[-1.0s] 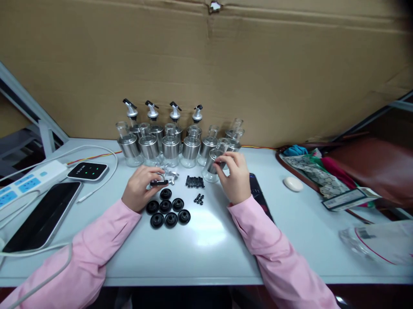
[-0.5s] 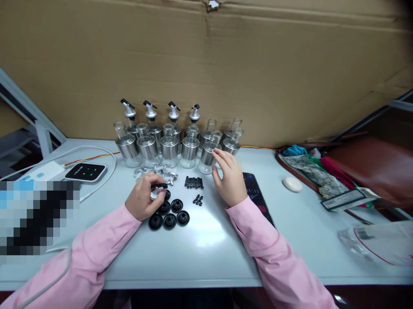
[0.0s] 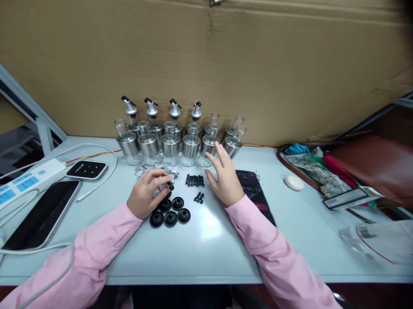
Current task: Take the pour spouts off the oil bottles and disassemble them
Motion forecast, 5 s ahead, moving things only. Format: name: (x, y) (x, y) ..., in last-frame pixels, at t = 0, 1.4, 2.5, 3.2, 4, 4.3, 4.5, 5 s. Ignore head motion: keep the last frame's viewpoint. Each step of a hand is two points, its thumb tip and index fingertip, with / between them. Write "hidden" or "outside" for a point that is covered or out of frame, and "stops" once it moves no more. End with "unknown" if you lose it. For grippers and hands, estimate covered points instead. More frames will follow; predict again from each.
silver pour spout body: (164, 186) (169, 196) (174, 202) (178, 207) (169, 203) (168, 199) (166, 197) (166, 192)
black spout lever: (170, 185) (173, 186) (182, 194) (186, 184) (207, 180) (207, 182) (206, 182) (203, 183)
small black spout cap: hidden hidden hidden (183, 193) (173, 191) (172, 187) (174, 185) (176, 184)
black round spout stopper: hidden (167, 207) hidden (175, 214) hidden hidden hidden hidden
left hand: (166, 186)/(172, 180) (169, 186)/(163, 182) (182, 209)/(176, 207) (189, 215)/(179, 212) (181, 204)/(174, 200) (177, 200)/(175, 192) (174, 199)/(173, 189) (169, 195)/(175, 187)
right hand: (208, 169)/(204, 155) (188, 208)/(185, 191) (175, 209)/(180, 188) (183, 200)/(178, 195) (213, 173)/(212, 176) (215, 181)/(207, 182) (215, 183)/(205, 186) (209, 185)/(202, 182)

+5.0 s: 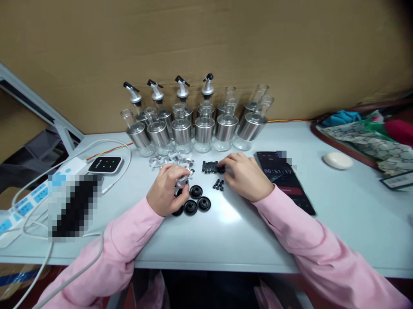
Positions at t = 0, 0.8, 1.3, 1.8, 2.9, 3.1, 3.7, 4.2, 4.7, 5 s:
silver pour spout body: (182, 181) (182, 180) (183, 181) (187, 185) (191, 190) (192, 189) stops
small black spout cap: (192, 172) (191, 171) (193, 171) (196, 182) (200, 189) (203, 188) (214, 171) (220, 178) stops
left hand: (186, 184)/(191, 175) (185, 183)/(190, 172) (186, 184)/(193, 173) (193, 185)/(194, 183) (198, 192)/(198, 189) (198, 191)/(198, 189) (197, 189)/(197, 187) stops
right hand: (228, 169)/(219, 166) (223, 172)/(217, 172) (215, 173)/(215, 174) (203, 178)/(201, 174) (200, 188)/(200, 192) (202, 184)/(204, 193) (215, 175)/(217, 174) (229, 186)/(222, 183) (228, 182)/(217, 180) (225, 174)/(216, 175)

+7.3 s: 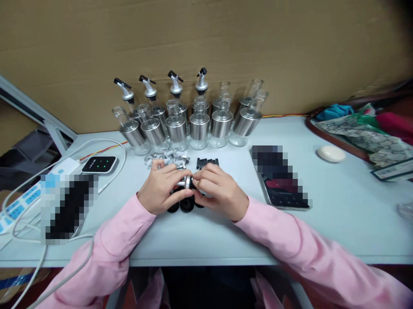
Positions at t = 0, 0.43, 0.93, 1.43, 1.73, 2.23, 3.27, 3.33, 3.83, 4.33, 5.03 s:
silver pour spout body: (185, 182) (186, 183) (187, 185) (186, 188) (186, 187) (185, 187) (182, 185) (185, 186) (185, 190) (185, 191) (179, 190)
black round spout stopper: (192, 183) (192, 183) (194, 186) (194, 189) (194, 186) (193, 187) (190, 185) (193, 186) (193, 190) (194, 193) (190, 190)
left hand: (192, 191)/(190, 177) (193, 192)/(191, 178) (192, 188)/(197, 177) (196, 198)/(192, 178) (196, 198)/(190, 179) (193, 196)/(189, 180) (185, 186)/(186, 178) (186, 187)/(190, 181) (199, 203)/(191, 183) (196, 209)/(189, 185) (188, 202)/(189, 190)
right hand: (193, 187)/(196, 195) (194, 191)/(196, 194) (190, 189)/(195, 187) (191, 193)/(193, 191) (192, 192)/(192, 189) (194, 190)/(191, 187) (197, 187)/(197, 178) (193, 190)/(197, 181) (192, 195)/(193, 191) (193, 200)/(202, 197) (194, 195)/(194, 205)

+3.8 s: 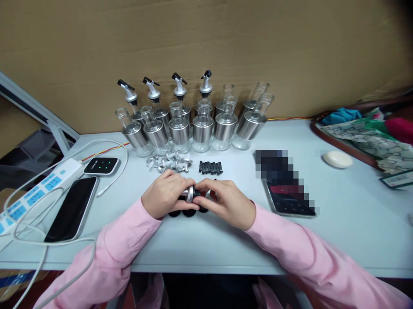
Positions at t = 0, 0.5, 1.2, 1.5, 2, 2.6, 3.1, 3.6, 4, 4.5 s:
silver pour spout body: (188, 194) (188, 196) (182, 195) (177, 183) (167, 166) hidden hidden hidden hidden hidden
black round spout stopper: (196, 194) (197, 198) (193, 195) (199, 190) (192, 190) (186, 206) (185, 200) stops
glass oil bottle with steel sleeve: (205, 109) (205, 109) (205, 109) (205, 109) (205, 109) (205, 109) (202, 111) (199, 99) (283, 44) (215, 215)
silver pour spout body: (206, 85) (206, 85) (206, 85) (206, 85) (206, 85) (206, 85) (204, 86) (205, 59) hidden (202, 201)
black spout lever: (207, 74) (207, 74) (207, 74) (207, 74) (207, 74) (207, 74) (203, 75) (205, 45) hidden (187, 199)
black round spout stopper: (205, 94) (205, 94) (205, 94) (205, 94) (205, 94) (205, 94) (218, 75) (256, 16) hidden hidden
left hand: (202, 209)/(194, 187) (200, 216)/(193, 189) (192, 208)/(192, 194) (175, 182)/(182, 183) (176, 172)/(175, 158) (175, 171)/(176, 162) (176, 169)/(178, 160) (171, 167)/(173, 155) (164, 165)/(168, 153) (173, 219)/(176, 175)
right hand: (195, 199)/(196, 196) (196, 205)/(205, 203) (198, 201)/(198, 211) (206, 193)/(199, 199) (198, 191)/(189, 188) (185, 207)/(177, 201) (198, 91)/(215, 90) (198, 74)/(211, 64) unknown

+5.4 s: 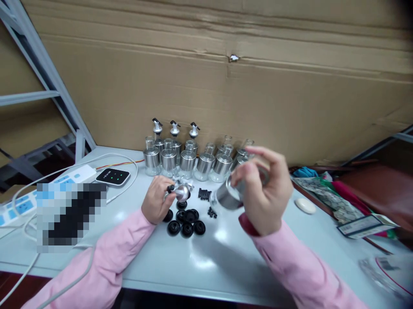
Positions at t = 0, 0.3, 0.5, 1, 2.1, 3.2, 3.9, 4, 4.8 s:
glass oil bottle with steel sleeve: (230, 193) (212, 163) (204, 161) (204, 157) (211, 149) stops
silver pour spout body: (181, 192) (185, 194) (186, 193) (187, 197) (188, 205) (190, 216) (184, 205) stops
black spout lever: (173, 188) (178, 187) (179, 188) (184, 191) (193, 201) (197, 206) (224, 200) (224, 200) (221, 197)
small black spout cap: (169, 189) hidden hidden hidden hidden hidden (192, 196) (192, 197) (195, 202)
left hand: (173, 196)/(175, 193) (179, 193)/(179, 194) (182, 193)/(180, 195) (188, 195)/(181, 197) (197, 210)/(188, 208) (194, 213)/(188, 219) (191, 205)/(189, 203) (191, 205)/(188, 201) (188, 201)/(191, 201)
right hand: (243, 164)/(243, 150) (221, 131)/(219, 138) (213, 136)/(211, 144) (202, 141)/(201, 147) (188, 214)/(192, 194) (193, 208)/(195, 202) (227, 192)/(225, 197) (231, 194)/(224, 194) (227, 197)/(220, 194)

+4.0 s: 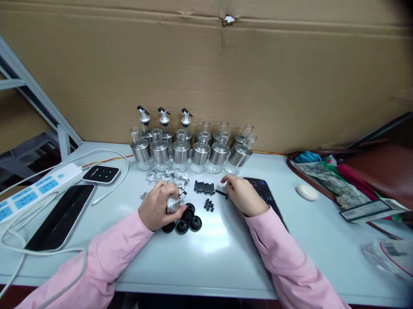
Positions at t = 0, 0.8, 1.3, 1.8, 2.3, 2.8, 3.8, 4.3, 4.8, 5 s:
silver pour spout body: (174, 203) (177, 200) (185, 201) (187, 204) (178, 199) (178, 200) (188, 206) (185, 212) (186, 207) (188, 204)
small black spout cap: (185, 193) (188, 198) (191, 201) (193, 205) (215, 186) (213, 201) hidden hidden hidden hidden
left hand: (183, 202)/(180, 198) (181, 198)/(183, 198) (187, 203)/(188, 200) (188, 205)/(190, 203) (183, 198)/(183, 196) (183, 198)/(183, 195) (186, 206)/(180, 209) (184, 203)/(167, 215) (183, 199)/(174, 210) (185, 200)/(177, 207)
right hand: (229, 186)/(221, 186) (225, 189)/(217, 186) (192, 203)/(191, 203) (195, 205)/(192, 212) (213, 185)/(215, 195) (215, 197)/(215, 205) (191, 210)/(201, 208) (192, 216)/(193, 226) (195, 214)/(209, 219) (196, 209)/(209, 210)

